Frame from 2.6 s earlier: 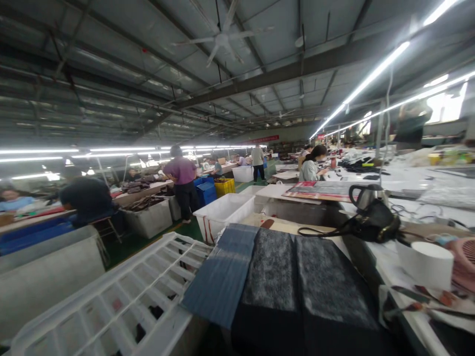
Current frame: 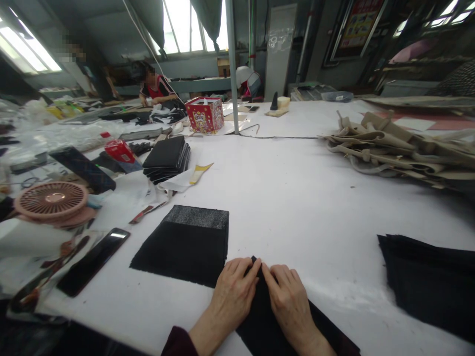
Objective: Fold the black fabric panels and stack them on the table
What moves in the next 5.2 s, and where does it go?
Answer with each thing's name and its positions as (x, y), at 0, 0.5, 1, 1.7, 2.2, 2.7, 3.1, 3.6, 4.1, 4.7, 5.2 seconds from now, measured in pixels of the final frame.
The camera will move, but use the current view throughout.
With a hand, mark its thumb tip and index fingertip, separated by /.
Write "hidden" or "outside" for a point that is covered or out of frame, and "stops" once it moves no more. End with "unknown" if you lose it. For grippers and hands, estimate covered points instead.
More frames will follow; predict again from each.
black fabric panel: (273, 324) (272, 322) (266, 316) (271, 308) (268, 307) (265, 311) (266, 312) (264, 312) stops
left hand: (254, 278)/(263, 261) (254, 278)/(262, 259) (248, 270)/(259, 256) (247, 281)/(259, 263) (251, 288)/(268, 269) (259, 296)/(283, 282) (272, 305)/(296, 292) (287, 317)/(313, 306) (296, 326)/(327, 317) (295, 327)/(335, 322) (293, 326)/(332, 321)
right hand: (271, 279)/(261, 264) (271, 279)/(262, 263) (265, 272)/(257, 262) (279, 286)/(266, 273) (292, 299)/(278, 284) (306, 313)/(291, 295) (320, 323)/(302, 306) (332, 335)/(315, 316) (345, 348)/(330, 328) outside/(341, 344) outside/(347, 334)

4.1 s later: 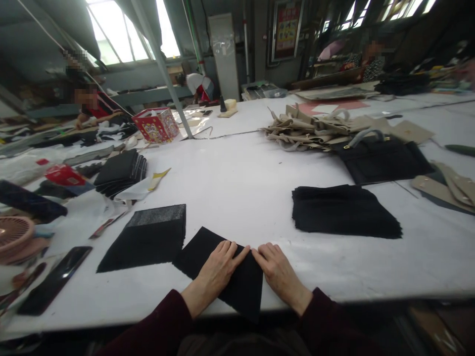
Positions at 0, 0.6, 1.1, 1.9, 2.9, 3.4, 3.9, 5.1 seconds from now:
black fabric panel: (225, 269) (223, 270) (223, 269) (220, 271) (329, 215) (333, 215) (316, 207) (316, 207)
black fabric panel: (147, 237) (147, 237) (147, 237) (147, 237) (147, 237) (147, 237) (146, 238) outside
left hand: (232, 260)/(250, 247) (231, 260)/(254, 248) (230, 261)/(253, 248) (217, 237)/(215, 236) (316, 194)/(315, 194) (278, 199)/(278, 195) (166, 240)/(165, 237) outside
right hand: (259, 259)/(251, 252) (265, 263)/(257, 258) (268, 263)/(257, 250) (254, 256)/(247, 244) (360, 191)/(349, 187) (353, 193)/(353, 182) unknown

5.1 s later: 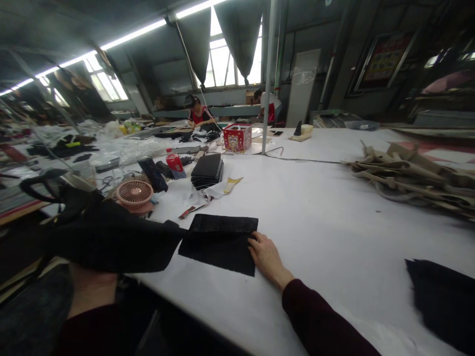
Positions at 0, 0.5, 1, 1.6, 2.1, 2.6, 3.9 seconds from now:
black fabric panel: (119, 240) hidden hidden (326, 328) (311, 306) (306, 291) (311, 304)
right hand: (251, 246)/(247, 243) (244, 240)/(245, 231) (267, 233)/(264, 243) (303, 272)/(298, 272) (304, 275)/(293, 266) stops

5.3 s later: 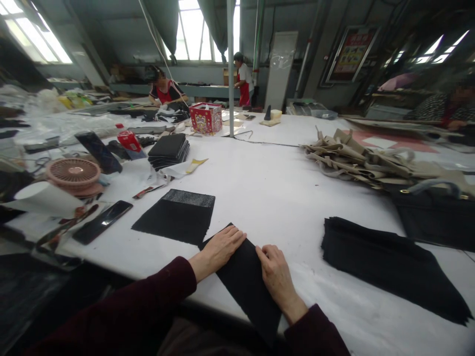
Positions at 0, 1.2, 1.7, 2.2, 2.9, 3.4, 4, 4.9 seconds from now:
black fabric panel: (245, 275) (248, 277) (249, 277) (250, 277) (249, 275) (252, 278) (380, 297) (361, 246)
left hand: (237, 246)/(249, 236) (252, 260)/(267, 255) (259, 268)/(274, 261) (261, 274)/(282, 268) (245, 261)/(265, 255) (245, 240)/(245, 237) (340, 250)/(337, 253) (259, 214)/(256, 206)
right hand: (263, 256)/(255, 249) (281, 272)/(271, 263) (286, 278)/(277, 268) (293, 286)/(282, 275) (288, 288)/(280, 268) (287, 273)/(278, 259) (397, 281)/(379, 266) unknown

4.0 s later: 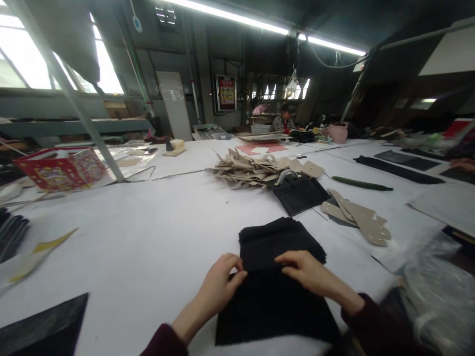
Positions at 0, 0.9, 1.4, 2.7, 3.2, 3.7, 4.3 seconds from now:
black fabric panel: (271, 307) (250, 261) stops
black fabric panel: (45, 328) (45, 328) outside hidden outside outside outside
left hand: (242, 272)/(241, 276) (158, 281)/(153, 272) outside unknown

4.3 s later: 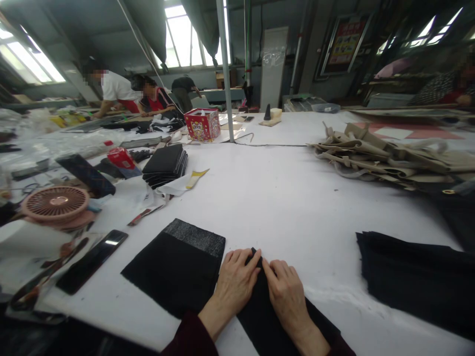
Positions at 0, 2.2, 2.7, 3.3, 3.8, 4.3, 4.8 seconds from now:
black fabric panel: (267, 311) (254, 285) (260, 308) (271, 327) (268, 314) (268, 308) (268, 307)
left hand: (256, 268)/(263, 252) (258, 274)/(254, 266) (257, 273)/(255, 263) (253, 269)/(256, 266) (254, 265)/(263, 251) stops

